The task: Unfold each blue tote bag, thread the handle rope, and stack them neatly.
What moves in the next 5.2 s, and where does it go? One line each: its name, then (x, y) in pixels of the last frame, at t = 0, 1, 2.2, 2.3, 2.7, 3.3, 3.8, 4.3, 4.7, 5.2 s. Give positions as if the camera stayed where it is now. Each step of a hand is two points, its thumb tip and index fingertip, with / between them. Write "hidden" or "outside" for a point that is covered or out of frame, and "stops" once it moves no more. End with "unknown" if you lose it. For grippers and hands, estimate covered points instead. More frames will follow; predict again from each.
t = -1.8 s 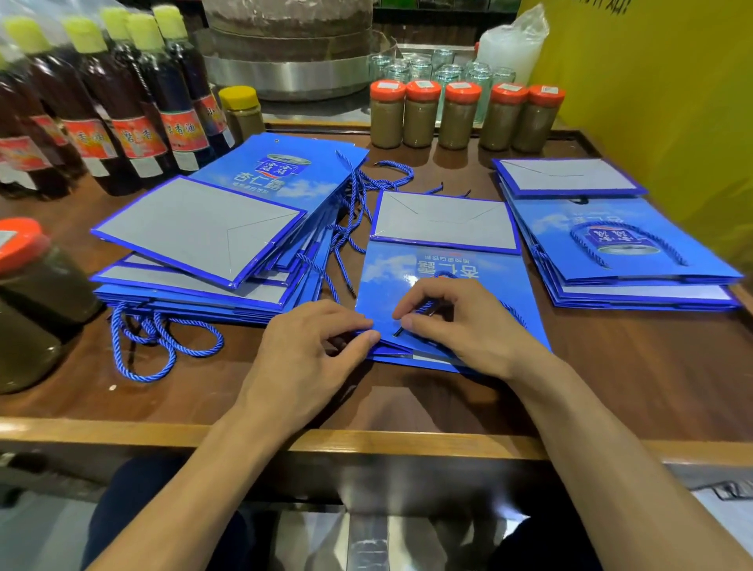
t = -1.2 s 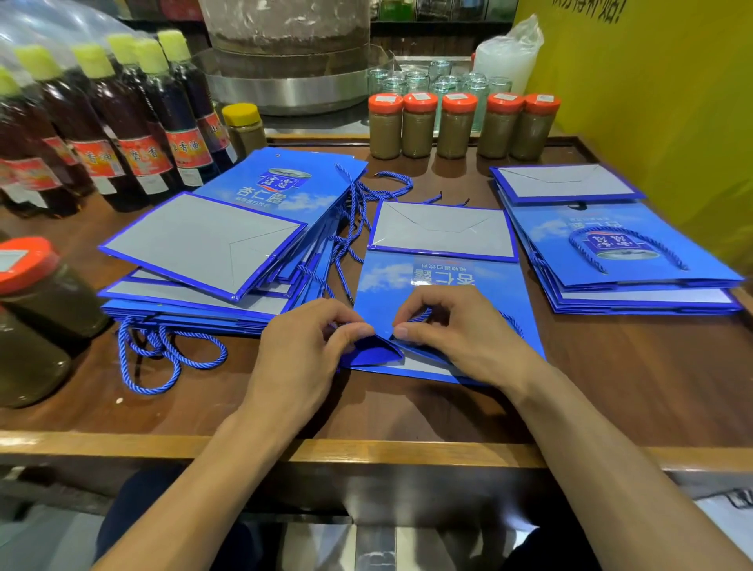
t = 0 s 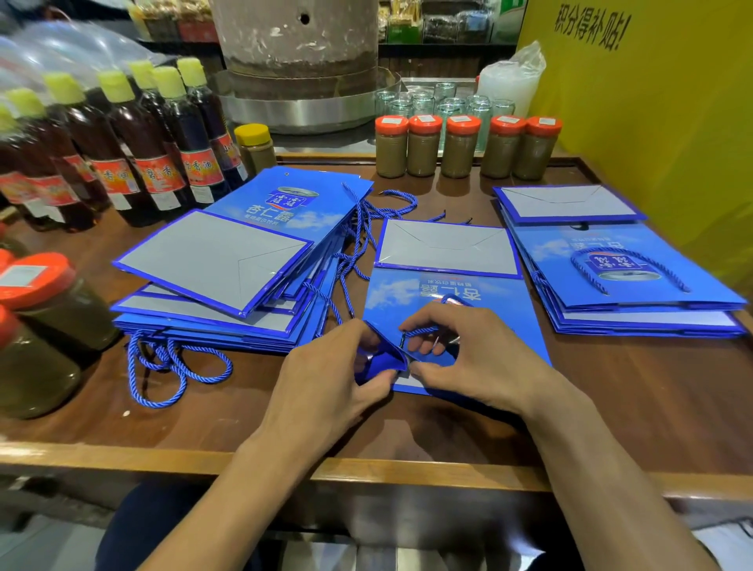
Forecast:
blue paper tote bag with rope handles: (449, 297) (446, 296) (444, 297) (444, 297) (445, 298) (439, 301) (442, 304) (442, 312) stops
left hand: (398, 376)/(376, 349) (390, 337)/(388, 344) (387, 351)/(386, 363) (392, 348)/(391, 361) (385, 355)/(380, 366) (380, 354)/(346, 348) (377, 346)/(366, 356) (370, 367)/(370, 344) (372, 368)/(369, 339) (391, 372)/(359, 340)
right hand: (414, 367)/(404, 333) (411, 341)/(397, 320) (399, 339)/(407, 328) (408, 326)/(405, 326) (414, 320)/(407, 321) (417, 314)/(408, 313) (416, 315)/(412, 310) (448, 328)/(442, 324) (447, 268)/(475, 279) (474, 315)/(511, 289)

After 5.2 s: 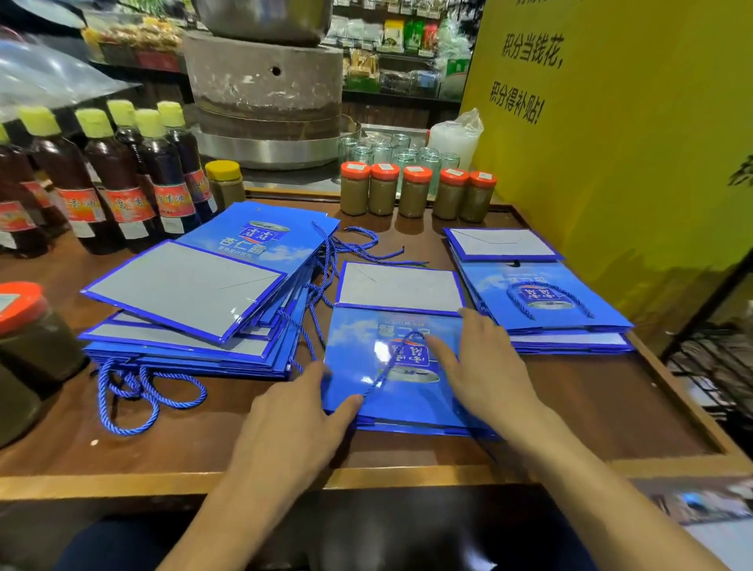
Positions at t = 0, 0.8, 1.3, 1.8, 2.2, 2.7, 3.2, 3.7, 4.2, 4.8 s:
blue paper tote bag with rope handles: (402, 337) (394, 339) (397, 345) (399, 349) (417, 332) (420, 264) (445, 264) (521, 251) (525, 273) (533, 279)
left hand: (361, 389)/(331, 363) (393, 372)/(360, 336) (347, 387)/(330, 347) (355, 430)/(357, 389) (333, 386)/(358, 368) (297, 260)/(329, 232) (364, 123)/(369, 138) (478, 270)/(470, 246) (516, 275)/(485, 269) (541, 352)/(511, 305)
right hand: (430, 339)/(460, 316) (415, 382)/(441, 340) (462, 385)/(486, 375) (443, 436)/(465, 359) (484, 364)/(480, 348) (506, 293)/(511, 289) (511, 278)/(509, 260) (570, 247)/(581, 245) (577, 272)/(593, 276) (592, 308)/(605, 302)

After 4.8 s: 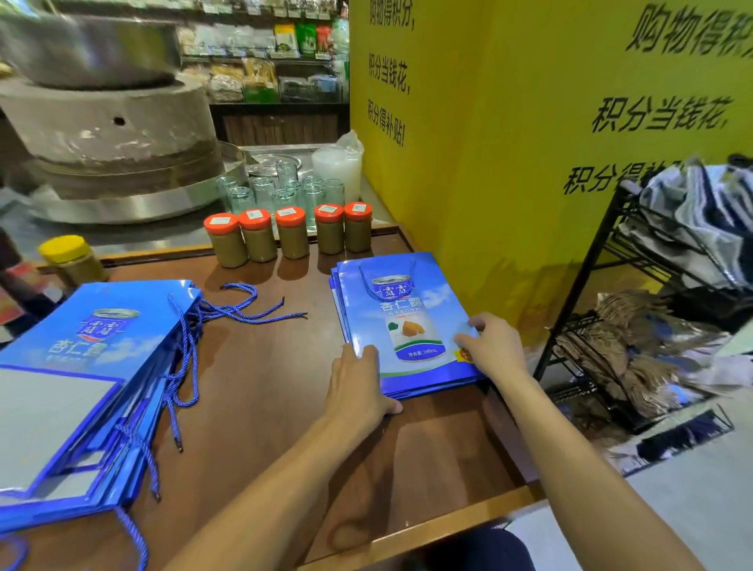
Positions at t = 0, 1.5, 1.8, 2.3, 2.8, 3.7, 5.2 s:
blue paper tote bag with rope handles: hidden (57, 378) (56, 380) (131, 403) (291, 520) (312, 526) (303, 527)
left hand: (404, 401)/(376, 356) outside outside outside (133, 508)/(113, 497) (177, 538)/(156, 520) (176, 537)/(145, 534)
right hand: (456, 337)/(470, 327) (104, 363)/(139, 366) (93, 385)/(136, 366) (197, 388)/(200, 344) (364, 455)/(330, 420) (258, 377)/(257, 376) (179, 517)/(185, 513)

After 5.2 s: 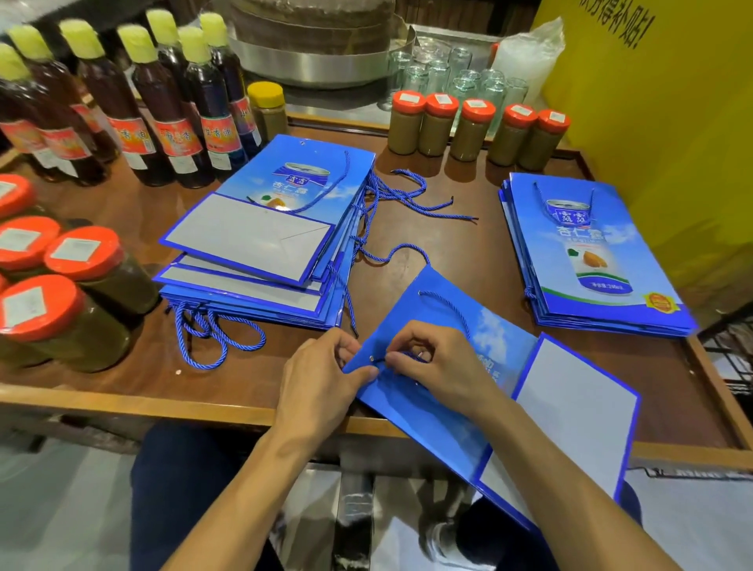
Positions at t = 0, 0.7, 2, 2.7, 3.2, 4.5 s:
left hand: (376, 370)/(358, 358) (372, 372)/(356, 359) (357, 351)/(367, 348) (368, 351)/(367, 358) (363, 348)/(366, 346) (390, 329)/(361, 324)
right hand: (388, 355)/(393, 354) (392, 358)/(397, 359) (380, 360)/(393, 341) (392, 351)/(397, 347) (394, 343)/(393, 343) (435, 373)/(442, 362)

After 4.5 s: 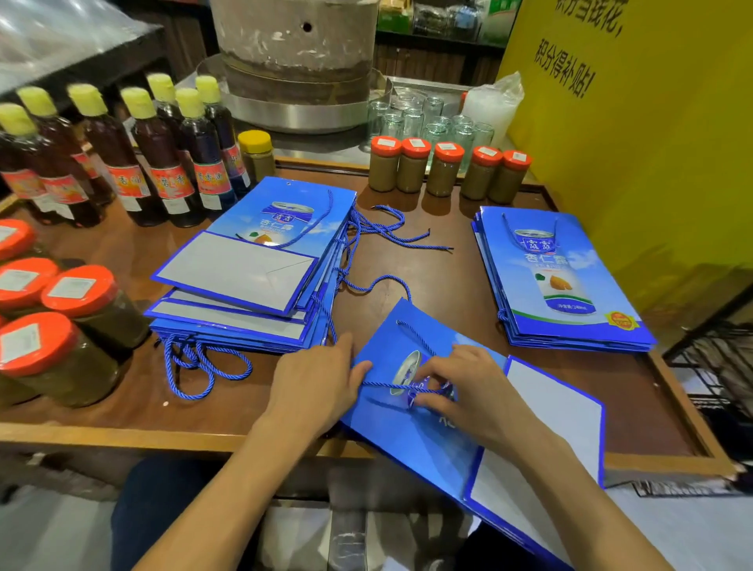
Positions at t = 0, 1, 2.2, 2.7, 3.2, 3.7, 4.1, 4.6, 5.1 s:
blue paper tote bag with rope handles: (476, 421) (470, 412) (468, 273) (414, 283) (418, 309) (422, 316) (420, 315) (428, 295) (424, 299)
left hand: (370, 354)/(343, 351) (385, 323)/(369, 322) (345, 307)/(340, 313) (327, 288)/(350, 305) (355, 322)/(350, 303) (370, 329)/(361, 303) (374, 375)/(370, 334) (381, 343)/(362, 341) (369, 349)/(371, 335)
right hand: (413, 395)/(421, 384) (465, 386)/(457, 361) (542, 272)/(630, 228) (453, 336)/(465, 300) (467, 382)/(490, 360) (488, 322)/(474, 288) (423, 302)/(417, 299) (408, 308)/(410, 313) (394, 325)/(387, 326)

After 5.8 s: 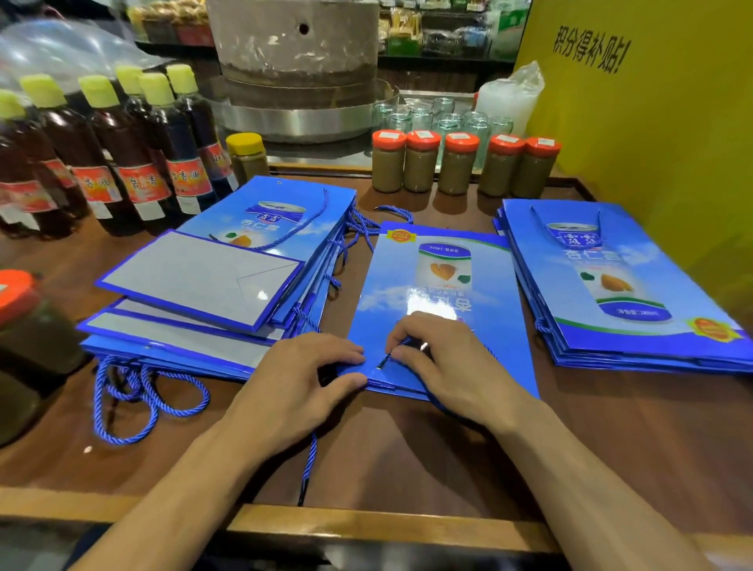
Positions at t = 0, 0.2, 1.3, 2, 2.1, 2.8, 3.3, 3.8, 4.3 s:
blue paper tote bag with rope handles: (441, 304) (441, 306) (437, 305) (434, 305) (433, 306) (437, 307) (435, 318) (435, 322) (441, 327)
left hand: (365, 376)/(366, 356) (362, 376)/(365, 363) (360, 349)/(356, 339) (356, 351)/(348, 358) (354, 353)/(345, 360) (353, 365)/(338, 345) (392, 382)/(353, 384) (407, 418)/(412, 390) (388, 413)/(398, 412)
right hand: (395, 346)/(391, 354) (395, 348)/(391, 355) (390, 334)/(376, 323) (378, 340)/(377, 338) (378, 339)/(378, 338) (398, 325)/(390, 328) (444, 305)/(429, 281) (441, 292)/(452, 304) (454, 271)/(450, 268)

